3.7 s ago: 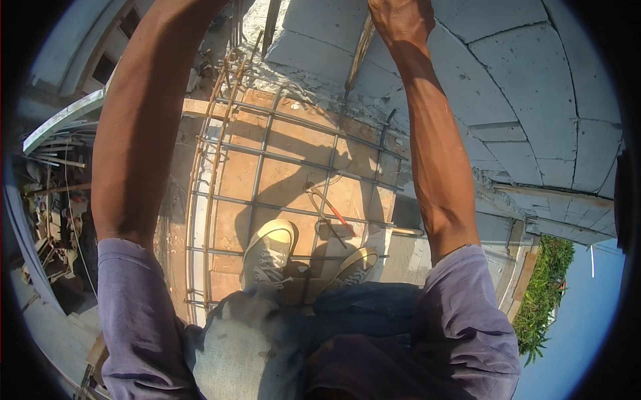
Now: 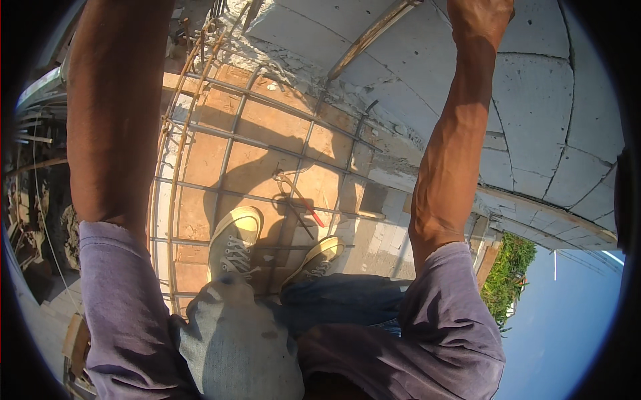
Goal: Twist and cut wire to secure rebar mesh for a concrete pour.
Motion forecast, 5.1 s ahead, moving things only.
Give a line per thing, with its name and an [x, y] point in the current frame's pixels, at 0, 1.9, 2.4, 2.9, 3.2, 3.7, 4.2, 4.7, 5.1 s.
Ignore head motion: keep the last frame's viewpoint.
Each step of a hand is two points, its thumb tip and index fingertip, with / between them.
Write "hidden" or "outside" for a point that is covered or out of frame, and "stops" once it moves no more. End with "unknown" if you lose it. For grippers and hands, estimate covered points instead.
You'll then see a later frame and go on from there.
rebar bender with chrome pipe handle: [389, 20] [263, 64] [305, 15] [300, 30] [297, 22] [290, 18] [268, 32] [228, 76] [215, 118]
right hand: outside [121, 79]/[129, 69] unknown

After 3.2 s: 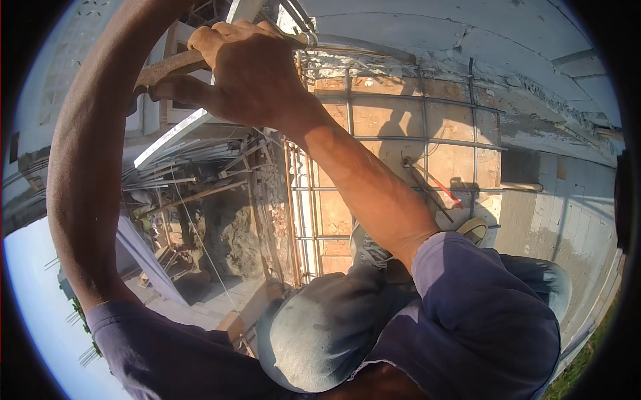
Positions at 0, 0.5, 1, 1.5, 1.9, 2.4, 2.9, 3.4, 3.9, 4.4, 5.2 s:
rebar bender with chrome pipe handle: [309, 41] [307, 38] [316, 49] [311, 96] [321, 131] [334, 135] [350, 155] [338, 139] [310, 177] [508, 122] [495, 84]
right hand: [159, 116]/[209, 58] [158, 104]/[188, 42] [243, 73]/[239, 67] [259, 136]/[258, 131] [279, 176]/[284, 173] [312, 177]/[311, 174] [329, 200]/[326, 188] [311, 175]/[312, 171] [300, 201]/[302, 194] [532, 156]/[540, 145] [569, 125]/[575, 138]

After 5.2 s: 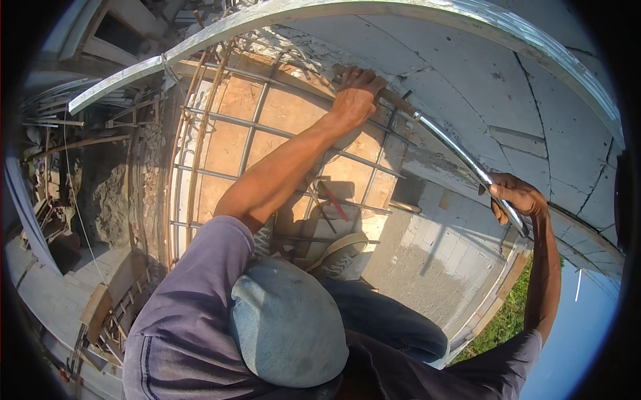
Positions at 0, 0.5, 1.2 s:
rebar bender with chrome pipe handle: [429, 124] [419, 139] [409, 146]
left hand: [373, 99]/[383, 84] [407, 111]/[404, 113] [401, 117]/[395, 118]
right hand: [488, 186]/[487, 196] [464, 217]/[462, 236] [452, 218]/[451, 233]

